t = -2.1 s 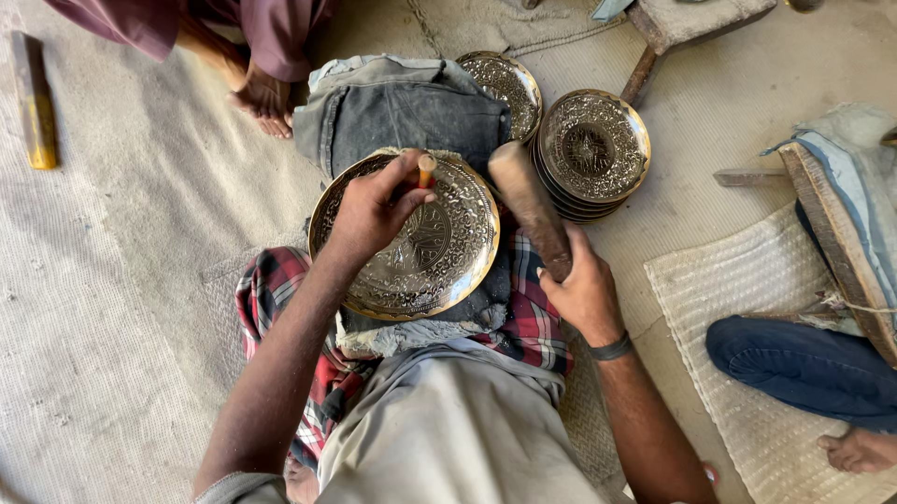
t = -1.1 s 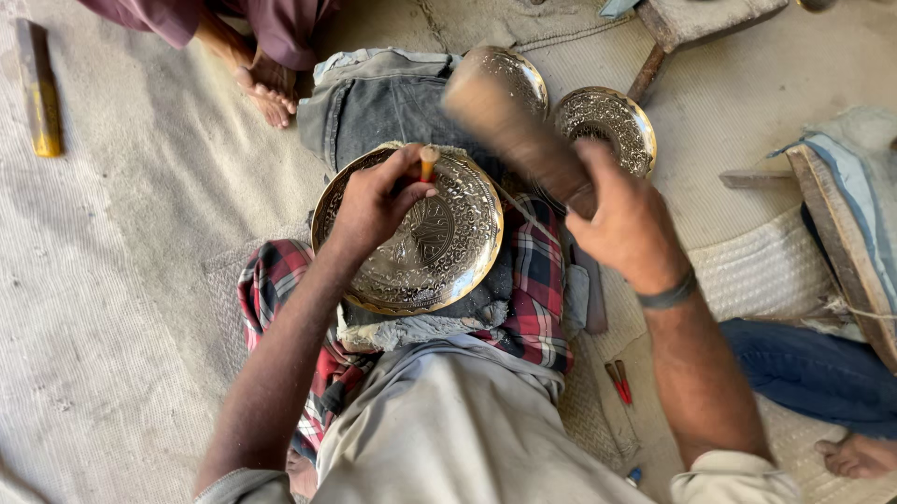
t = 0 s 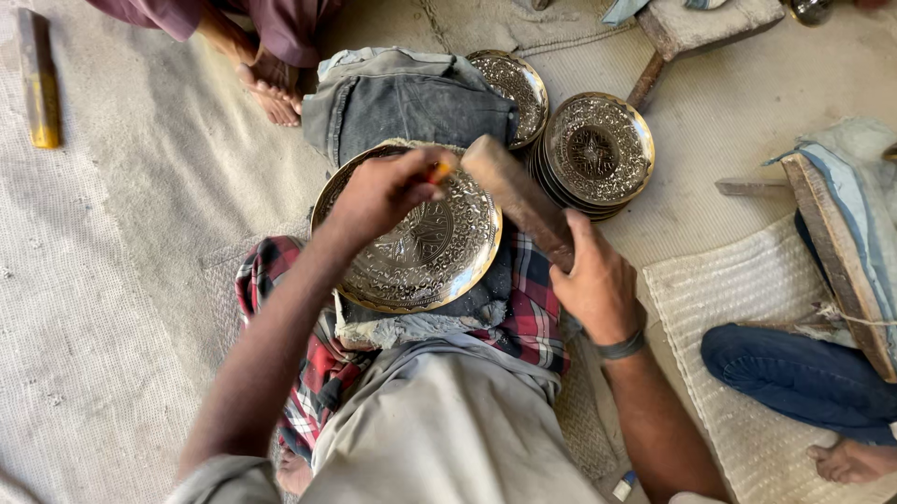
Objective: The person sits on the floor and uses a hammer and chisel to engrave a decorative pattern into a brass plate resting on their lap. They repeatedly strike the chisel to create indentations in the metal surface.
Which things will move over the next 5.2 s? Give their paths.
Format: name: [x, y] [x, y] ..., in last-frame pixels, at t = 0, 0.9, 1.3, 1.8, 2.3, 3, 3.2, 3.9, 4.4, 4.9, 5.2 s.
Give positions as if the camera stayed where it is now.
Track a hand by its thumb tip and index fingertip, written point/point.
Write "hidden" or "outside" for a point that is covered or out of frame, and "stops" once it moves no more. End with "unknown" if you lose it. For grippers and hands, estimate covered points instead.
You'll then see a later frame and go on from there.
wooden mallet stick: [540, 220] [545, 157] [545, 170] [521, 160] [558, 177] [489, 134] [491, 153] [503, 159] [555, 190] [528, 177] [568, 191]
chisel with orange handle: [433, 176] [390, 201] [391, 211] [391, 195] [394, 212] [394, 192] [393, 194] [400, 193] [401, 207] [398, 202] [400, 212]
left hand: [437, 192]/[439, 155] [416, 190]/[398, 173] [416, 192]/[394, 178] [417, 193]/[388, 167] [417, 191]/[400, 178] [418, 194]/[392, 171] [419, 196]/[392, 171] [423, 198]/[402, 174] [428, 196]/[413, 180] stops
right hand: [553, 258]/[574, 207] [555, 148]/[500, 118] [542, 162]/[487, 127] [535, 173]/[505, 102] [557, 168]/[502, 132] [522, 183]/[519, 91] [529, 194]/[508, 122] [542, 205]/[534, 133] [564, 202]/[531, 142] [548, 204]/[522, 140] [570, 182]/[519, 140]

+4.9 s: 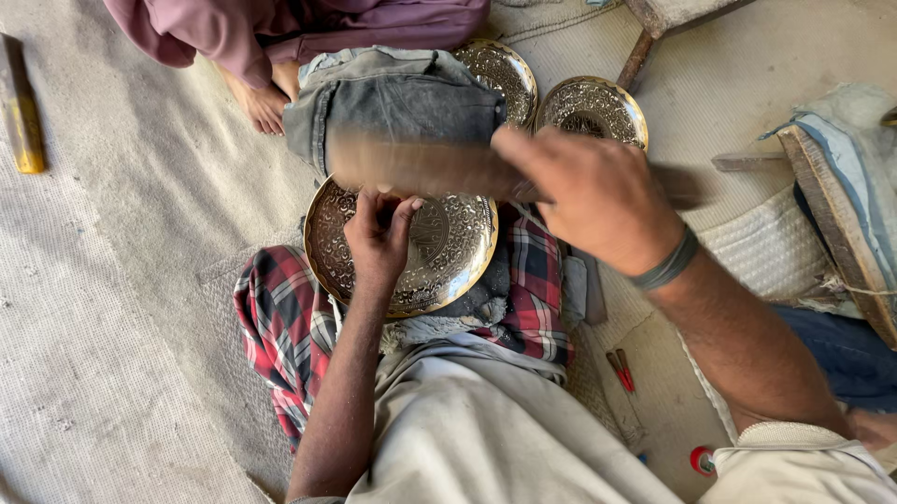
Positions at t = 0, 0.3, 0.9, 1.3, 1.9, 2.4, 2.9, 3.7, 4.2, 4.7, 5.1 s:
wooden mallet stick: [516, 174] [557, 185] [557, 190] [540, 187] [517, 172] [555, 200] [523, 198] [549, 134] [531, 184] [542, 198] [554, 211]
chisel with orange handle: [387, 204] [389, 214] [393, 209] [397, 198] [404, 193] [402, 208] [381, 186] [428, 172] [430, 176] [431, 179] [432, 182]
left hand: [415, 199]/[394, 181] [416, 200]/[399, 183] [416, 202]/[398, 178] [420, 204]/[405, 188] [419, 206]/[403, 178] [426, 211]/[413, 195] [407, 194]/[383, 161] [435, 194]/[423, 143] [438, 195]/[429, 148] [437, 200]/[436, 155] [436, 204]/[437, 166]
right hand: [537, 200]/[508, 137] [558, 176]/[505, 137] [548, 211]/[531, 138] [546, 210]/[534, 147] [544, 213]/[540, 139] [566, 200]/[529, 152] [544, 248]/[553, 182] [557, 195]/[573, 128] [558, 225]/[560, 158] [563, 236]/[565, 171] [567, 232]/[566, 176]

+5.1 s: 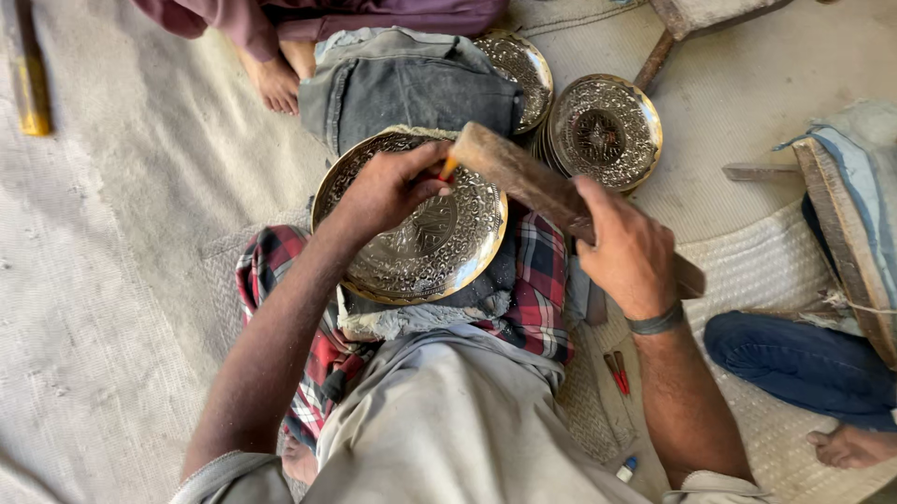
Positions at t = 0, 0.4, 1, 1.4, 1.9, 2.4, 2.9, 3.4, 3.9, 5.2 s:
wooden mallet stick: [568, 207] [566, 212] [547, 219] [551, 209] [514, 143] [582, 179] [579, 162] [571, 160] [547, 154] [552, 159]
chisel with orange handle: [446, 172] [449, 178] [450, 185] [404, 124] [276, 155] [425, 160] [433, 165] stops
left hand: [449, 195]/[451, 156] [453, 198]/[459, 158] [449, 206]/[456, 164] [416, 146]/[402, 117] [294, 158]/[258, 137] [442, 174]/[420, 132] [444, 177]/[424, 133] [442, 177]/[428, 135] [444, 175]/[426, 130] [443, 183]/[434, 139]
right hand: [579, 229]/[581, 172] [578, 243]/[584, 182] [565, 256]/[576, 199] [518, 258]/[545, 220] [499, 196]/[513, 148] [534, 233]/[565, 200] [589, 177]/[568, 120] [579, 177]/[568, 119] [571, 189]/[572, 120] [579, 197]/[580, 127]

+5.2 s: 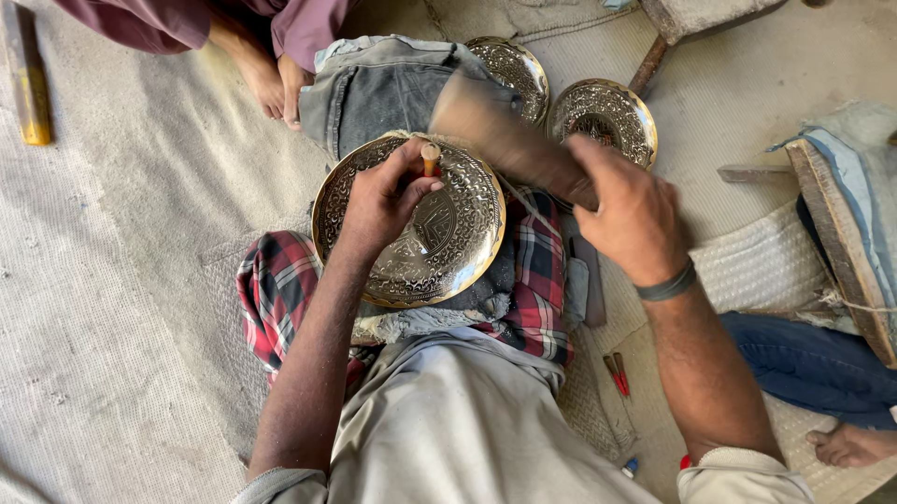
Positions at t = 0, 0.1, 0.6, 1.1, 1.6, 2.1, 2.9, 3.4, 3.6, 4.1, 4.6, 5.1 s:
wooden mallet stick: [547, 161] [538, 155] [571, 191] [562, 137] [550, 180] [598, 129] [550, 163] [536, 193] [562, 251] [554, 260] [559, 227] [534, 196]
chisel with orange handle: [429, 169] [428, 171] [430, 173] [428, 171] [431, 171] [431, 172] [430, 171] [417, 169] [249, 208] [263, 232] [434, 161] [433, 168]
left hand: [439, 185]/[430, 141] [437, 185]/[428, 142] [436, 188]/[430, 146] [438, 188]/[429, 138] [436, 189]/[429, 142] [436, 193]/[432, 144] [439, 194]/[440, 146] [423, 187]/[423, 151] [272, 224]/[241, 194] [300, 250]/[267, 219] [440, 185]/[445, 136] [441, 185]/[449, 138]
right hand: [573, 198]/[573, 129] [569, 207]/[573, 137] [587, 206]/[574, 150] [569, 196]/[588, 133] [575, 213]/[574, 153] [563, 202]/[583, 160] [565, 219]/[581, 162] [551, 240]/[565, 189] [532, 275]/[548, 253] [528, 274]/[540, 254] [540, 273]/[585, 217] [554, 243]/[557, 177]

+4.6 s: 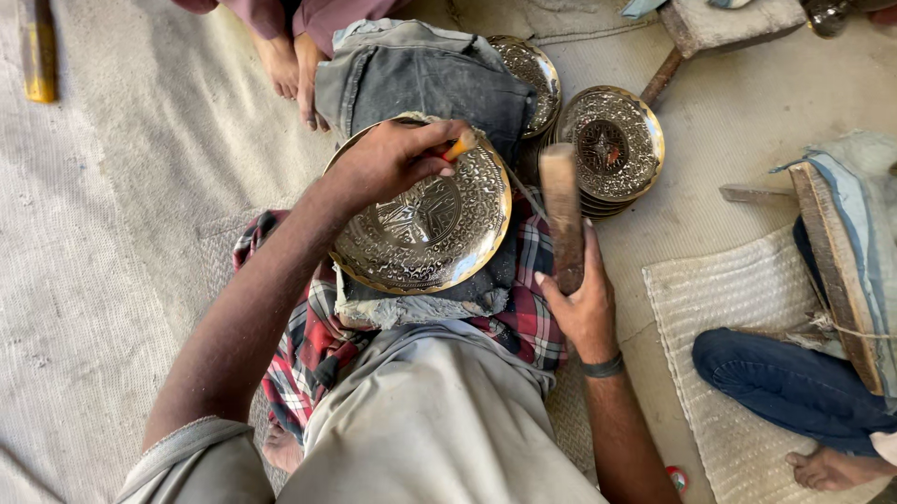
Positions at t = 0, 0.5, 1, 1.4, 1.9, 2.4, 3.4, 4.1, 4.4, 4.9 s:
wooden mallet stick: [565, 231] [544, 198] [591, 182] [589, 181] [548, 174] [556, 169] [561, 188] [540, 167] [543, 177] [582, 167]
chisel with orange handle: [450, 153] [449, 159] [447, 157] [449, 157] [450, 152] [439, 158] [437, 156] [429, 152] [405, 157] [413, 159]
left hand: [453, 177]/[464, 129] [455, 177]/[468, 131] [451, 175]/[471, 126] [449, 176]/[471, 130] [451, 176]/[465, 127] [446, 182]/[445, 128] [443, 177]/[447, 127] [438, 172]/[434, 123] [422, 169]/[401, 132] [428, 172]/[405, 132]
right hand: [542, 274]/[592, 222] [558, 247]/[569, 180] [554, 241]/[610, 174] [558, 239]/[612, 171] [569, 235]/[585, 172] [556, 222]/[588, 154] [577, 221]/[569, 147] [557, 223]/[566, 141] [566, 216]/[542, 136] [594, 156]/[518, 116]

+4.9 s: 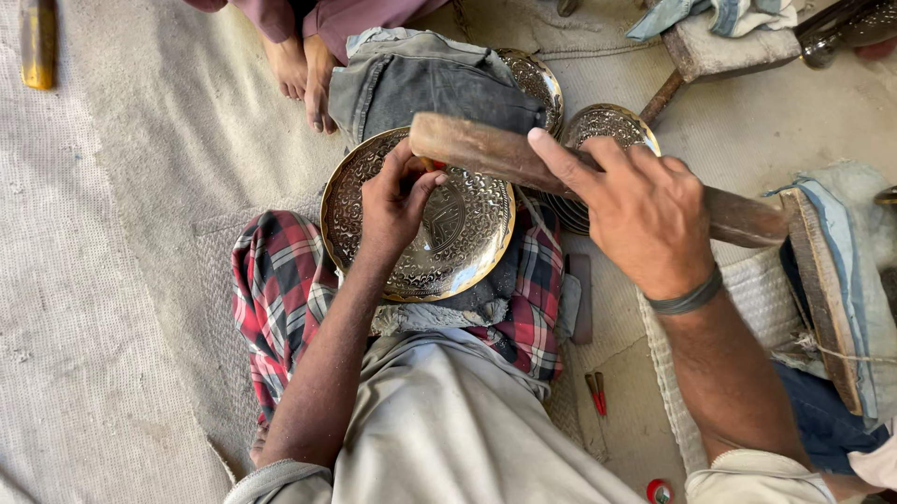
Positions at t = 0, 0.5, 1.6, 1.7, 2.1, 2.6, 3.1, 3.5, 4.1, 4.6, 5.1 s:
wooden mallet stick: [596, 179] [526, 147] [575, 207] [569, 205] [582, 194] [609, 125] [612, 123] [579, 186] [557, 155] [572, 194] [585, 205]
chisel with orange handle: [426, 165] [423, 159] [442, 173] [446, 172] [446, 179] [449, 171] [448, 170] [449, 174] [449, 174] [451, 174] [453, 181]
left hand: [439, 178]/[420, 139] [437, 175]/[419, 135] [457, 189]/[443, 148] [457, 192]/[445, 148] [458, 189]/[449, 161] [458, 190]/[447, 149] [456, 191]/[445, 150] [459, 191]/[448, 148] [458, 189]/[447, 148] [459, 190]/[454, 153] [460, 201]/[451, 170]
right hand: [605, 169]/[539, 128] [568, 206]/[570, 118] [544, 264]/[570, 229] [562, 254]/[586, 210] [597, 216]/[584, 165] [587, 185]/[601, 135] [582, 190]/[609, 140] [598, 210]/[595, 147] [588, 208]/[602, 147] [589, 222]/[588, 157] [604, 216]/[589, 162]

